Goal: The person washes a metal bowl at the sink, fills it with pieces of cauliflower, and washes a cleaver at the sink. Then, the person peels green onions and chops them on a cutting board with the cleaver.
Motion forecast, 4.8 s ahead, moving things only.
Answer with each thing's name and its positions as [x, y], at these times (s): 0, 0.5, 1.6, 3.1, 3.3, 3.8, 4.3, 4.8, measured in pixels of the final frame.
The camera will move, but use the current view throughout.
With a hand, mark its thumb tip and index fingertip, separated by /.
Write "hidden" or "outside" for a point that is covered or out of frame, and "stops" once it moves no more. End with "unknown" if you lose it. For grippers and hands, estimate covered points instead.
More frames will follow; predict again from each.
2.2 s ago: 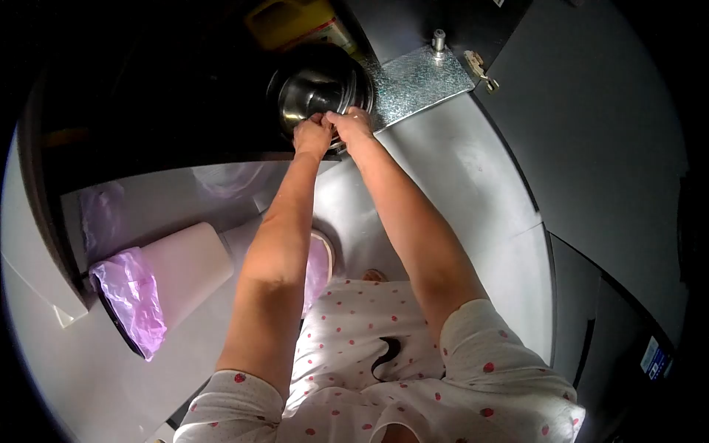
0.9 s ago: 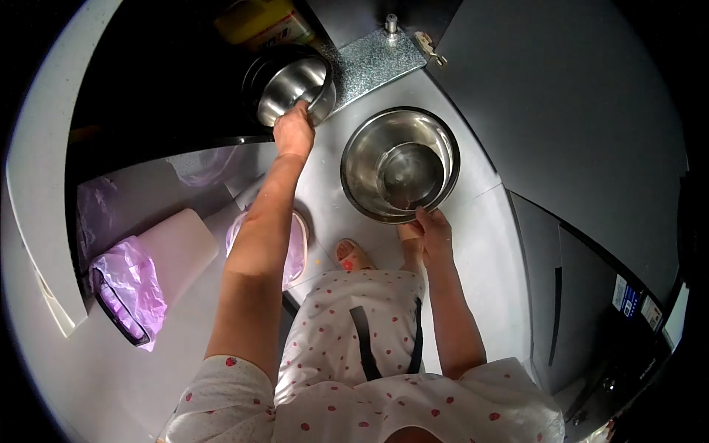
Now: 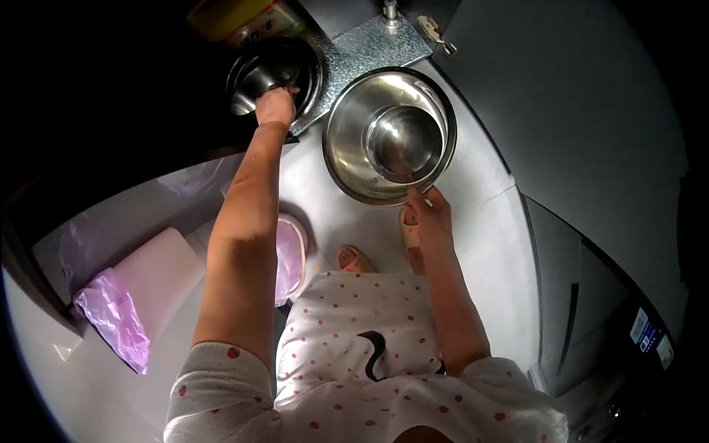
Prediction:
medium steel bowl: [277, 80] [283, 78] [319, 72] [326, 80] [326, 77] [328, 75] [333, 76] [342, 54]
small steel bowl: [264, 89] [270, 88] [303, 76] [253, 63] [248, 59] [258, 65] [271, 72] [270, 68]
large steel bowl: [389, 135] [399, 116] [335, 71] [329, 83] stops
left hand: [287, 97]/[296, 89] [308, 97]/[300, 87] [340, 101]/[332, 86] [237, 93]/[239, 92] [233, 93]/[237, 91] [249, 101]/[255, 98] [264, 108]/[272, 106] [260, 107]/[266, 104]
right hand: [409, 189]/[407, 184] [418, 164]/[416, 165] [347, 94]/[340, 104] [330, 118]/[333, 93] [330, 127]/[335, 108] [339, 115]/[339, 98] [366, 64]/[375, 31] [357, 24]/[358, 15]

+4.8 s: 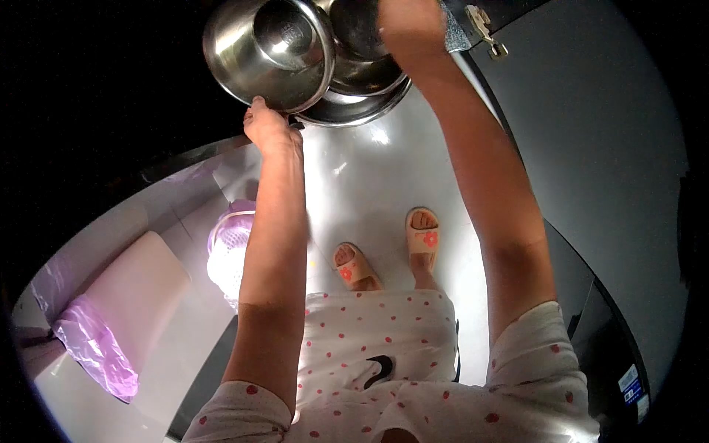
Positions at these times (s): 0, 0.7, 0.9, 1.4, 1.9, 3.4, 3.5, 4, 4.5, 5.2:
medium steel bowl: [363, 39] [458, 152] [456, 175] [448, 195] [451, 346] hidden hidden hidden hidden hidden
small steel bowl: [269, 51] [343, 61] [343, 61] [265, 53] [222, 65] hidden hidden hidden hidden hidden
large steel bowl: [352, 102] [352, 102] [341, 54] [270, 50] [231, 57] hidden hidden hidden hidden hidden
left hand: [256, 97]/[263, 94] [292, 102]/[282, 117] [340, 103]/[368, 121] [276, 96]/[300, 79] [377, 338]/[379, 308] unknown
right hand: [389, 5]/outside [514, 187]/[521, 173] [508, 207]/[512, 195] [502, 222]/[504, 208] [524, 364]/[540, 341] unknown

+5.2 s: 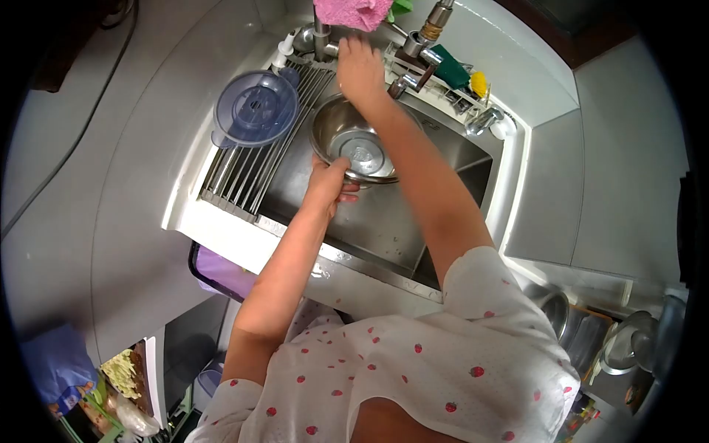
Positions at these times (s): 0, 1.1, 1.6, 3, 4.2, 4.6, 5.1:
medium steel bowl: [357, 141] [370, 133] [363, 141] [353, 141] [359, 155] [359, 147] [356, 156]
left hand: [348, 162]/[333, 152] [343, 169]/[332, 145] [337, 170]/[326, 145] [339, 178]/[343, 177] [344, 188]/[327, 167] [339, 176]/[339, 177] [330, 181]/[327, 179]
right hand: [345, 58]/[345, 42] [333, 134]/[331, 139] [376, 150]/[376, 146] [375, 174]/[375, 176] [352, 168]/[355, 170] [406, 148]/[422, 127] [378, 193]/[377, 164]

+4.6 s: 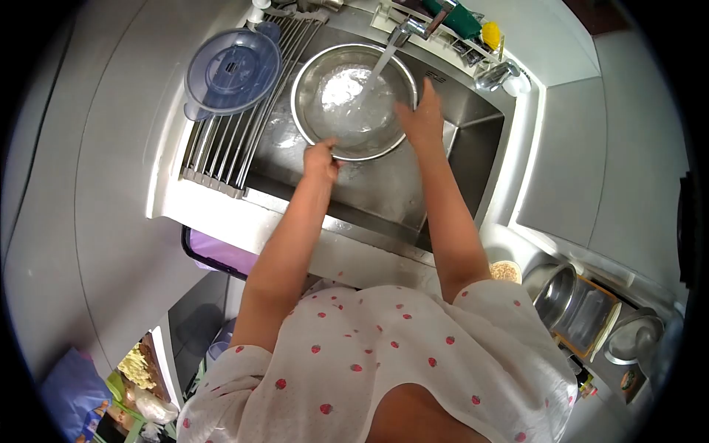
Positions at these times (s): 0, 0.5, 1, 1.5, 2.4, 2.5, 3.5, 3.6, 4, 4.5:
medium steel bowl: [354, 102] [352, 112] [359, 113] [360, 111] [365, 101] [360, 107] [384, 156] [358, 188] [358, 199] [263, 295]
left hand: [334, 136]/[334, 135] [323, 142]/[321, 140] [301, 114]/[302, 113] [313, 116]/[322, 115] [365, 87]/[368, 83] [355, 92]/[358, 87] [278, 175]/[287, 155] [269, 187]/[280, 166] [254, 227]/[270, 206] [220, 310]/[232, 279]
right hand: [409, 102]/[427, 79] [379, 156]/[377, 123] [402, 107]/[396, 109] [413, 123]/[400, 121] [339, 4]/outside outside [468, 198]/[446, 165] [401, 193]/[413, 168] [385, 194]/[400, 176] [265, 300]/[283, 288]

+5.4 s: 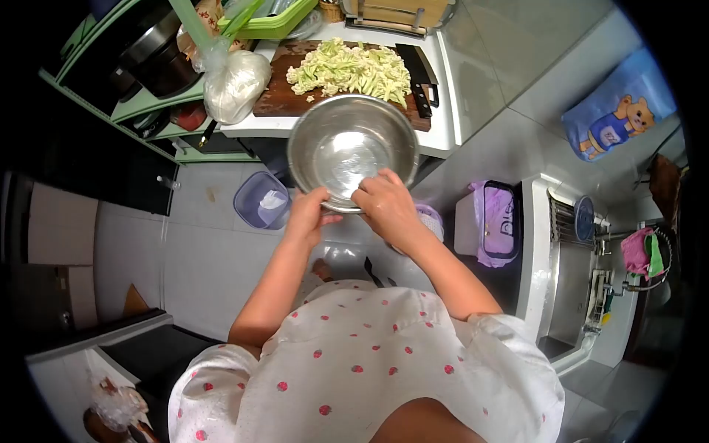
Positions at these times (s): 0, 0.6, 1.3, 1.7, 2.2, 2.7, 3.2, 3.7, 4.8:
medium steel bowl: [352, 152] [304, 121] [333, 101] [335, 100] [337, 98] [343, 99] [338, 103] [339, 98] [332, 101]
cauliflower pieces: [350, 71] [350, 71] [380, 61] [385, 41] [355, 45] [341, 108] [334, 111] [336, 107] [328, 105]
left hand: [327, 192]/[331, 188] [281, 155]/[280, 148] [304, 121]/[300, 115] [297, 118]/[300, 115] [305, 115]/[304, 110] [311, 112]/[305, 104] [304, 117]/[296, 106] [305, 113]/[301, 105] [297, 120]/[293, 111]
right hand: [364, 208]/[364, 205] [375, 92]/[407, 71] [383, 74]/[393, 58] [391, 54]/[396, 35] [363, 60]/[365, 36] [358, 61]/[377, 43] [352, 64]/[360, 47] [375, 40]/[382, 26] [344, 74]/[347, 55]

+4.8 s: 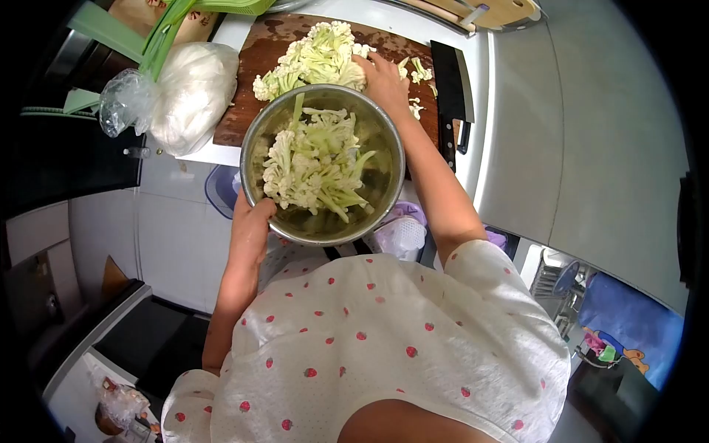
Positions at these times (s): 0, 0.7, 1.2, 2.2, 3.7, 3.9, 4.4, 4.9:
medium steel bowl: [322, 164] [328, 159] [320, 170] [310, 167] [287, 160] [287, 159] [293, 157] [296, 174]
cauliflower pieces: [316, 161] [319, 158] [310, 176] [306, 161] [283, 156] [282, 155] [288, 157] [291, 172]
left hand: [270, 205]/[265, 171] [276, 195]/[278, 165] [272, 203]/[273, 172] [263, 207]/[262, 177] [244, 206]/[238, 176] [249, 208]/[240, 176] [251, 200]/[249, 174] [256, 215]/[253, 180]
right hand: [346, 92]/[357, 59] [367, 97]/[371, 74] [335, 165]/[317, 135] [384, 85]/[388, 73] [310, 74]/[320, 42] [328, 66]/[333, 45] [387, 39]/[406, 3] [311, 188]/[301, 137]

